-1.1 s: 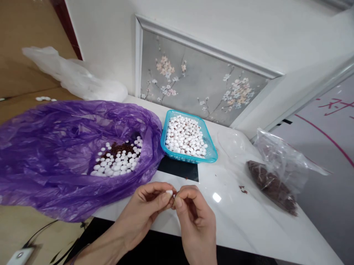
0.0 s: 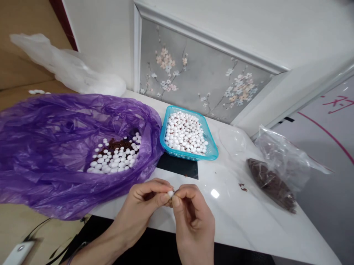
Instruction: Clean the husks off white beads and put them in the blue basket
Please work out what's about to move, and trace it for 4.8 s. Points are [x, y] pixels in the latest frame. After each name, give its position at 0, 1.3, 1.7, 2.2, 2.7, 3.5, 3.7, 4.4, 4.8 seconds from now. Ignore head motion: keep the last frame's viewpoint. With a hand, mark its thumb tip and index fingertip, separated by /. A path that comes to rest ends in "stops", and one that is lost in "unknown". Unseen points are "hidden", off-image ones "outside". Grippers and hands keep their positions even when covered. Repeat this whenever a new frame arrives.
white bead: [170, 194] [167, 197] [168, 196] [168, 192] [169, 194] [174, 195] [173, 193] [168, 182] hidden
left hand: [171, 195]/[170, 194] [170, 201]/[170, 196] [171, 198]/[171, 197] [172, 198]/[171, 188] [172, 195]/[171, 195] [176, 200]/[179, 192] [176, 201]/[179, 190] [169, 176]/[179, 183] [194, 156]/[198, 164]
right hand: [177, 197]/[175, 204] [184, 193]/[180, 200] [183, 193]/[180, 201] [182, 194]/[179, 201] [182, 194]/[179, 202] [183, 202]/[181, 205] [185, 201]/[181, 205] [191, 178]/[185, 182] [192, 186]/[186, 188]

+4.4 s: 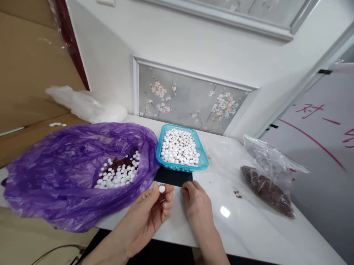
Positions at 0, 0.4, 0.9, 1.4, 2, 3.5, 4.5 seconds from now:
left hand: [162, 183]/[171, 189] [182, 166]/[187, 173] [114, 166]/[123, 165] [110, 177]/[120, 179] [133, 170]/[135, 171] [164, 197]/[162, 200] [165, 201]/[162, 200]
right hand: [187, 189]/[182, 193] [187, 196]/[183, 198] [187, 196]/[185, 199] [187, 197]/[184, 198] [184, 196]/[184, 198] [170, 202]/[168, 207] [182, 198]/[181, 199]

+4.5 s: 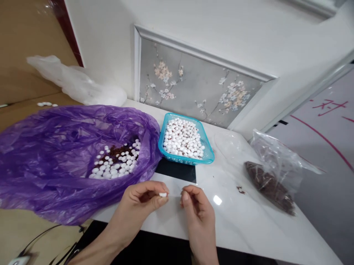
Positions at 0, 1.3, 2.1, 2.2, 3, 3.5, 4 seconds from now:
left hand: [167, 197]/[164, 195] [172, 156]/[180, 152] [126, 204]/[134, 202] [125, 202]/[134, 202] [128, 202]/[135, 203] [127, 204]/[134, 207] [125, 203]/[133, 206]
right hand: [185, 193]/[183, 193] [170, 200]/[163, 203] [112, 161]/[109, 161] [116, 162]/[112, 162] [122, 160]/[101, 161] [120, 165]/[104, 163] [121, 161]/[110, 164]

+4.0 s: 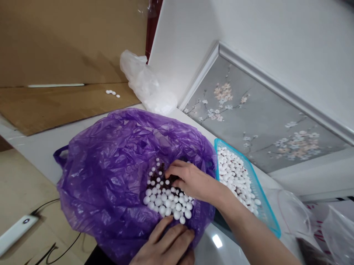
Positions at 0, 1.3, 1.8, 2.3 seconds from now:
right hand: [175, 181]/[164, 180] outside/[275, 261] outside/[288, 260] [291, 245]/[279, 241]

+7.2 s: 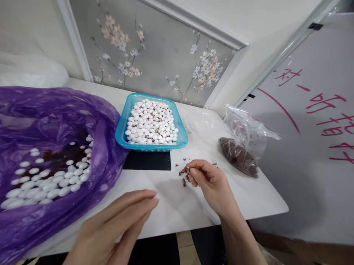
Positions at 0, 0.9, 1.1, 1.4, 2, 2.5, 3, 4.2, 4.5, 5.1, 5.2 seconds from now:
small brown husk piece: [188, 169] [170, 187] [167, 190] [165, 191] [152, 199] [157, 198] [152, 199] [144, 202] [144, 202] [127, 180] [123, 183]
right hand: [192, 170]/[187, 169] [183, 189]/[171, 184] [178, 193]/[167, 190] [168, 194]/[171, 203] [168, 198]/[153, 196] [164, 199]/[154, 199] [164, 200]/[155, 204] [165, 201]/[147, 198] [159, 205]/[147, 212] [193, 179]/[193, 180] [205, 171]/[205, 171]

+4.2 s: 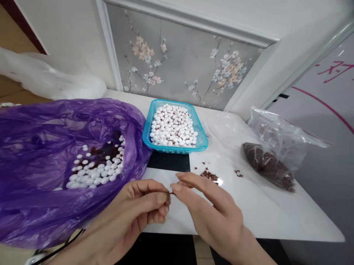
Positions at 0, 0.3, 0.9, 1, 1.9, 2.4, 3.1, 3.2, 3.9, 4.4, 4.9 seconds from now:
white bead: hidden hidden hidden hidden hidden hidden hidden hidden [146, 185] [150, 186] [151, 190]
small brown husk piece: [170, 194] [170, 194] [156, 172] [154, 174] [155, 191] [139, 212] [145, 203] [146, 202] [152, 193] stops
left hand: [170, 194]/[168, 200] [169, 196]/[170, 199] [155, 175]/[153, 173] [155, 177]/[152, 173] [150, 193]/[154, 176] [131, 207]/[143, 191] [86, 182]/[94, 187] [83, 179]/[92, 180] [146, 180]/[151, 187] [150, 182]/[151, 190] [152, 187]/[154, 189]
right hand: [189, 196]/[174, 189] [184, 199]/[173, 203] [215, 181]/[214, 182] [228, 174]/[227, 175] [168, 196]/[160, 191] [143, 207]/[146, 216] [154, 204]/[156, 212] [155, 203]/[156, 210] [158, 190]/[155, 198] [160, 189]/[156, 197] [158, 189]/[158, 195]

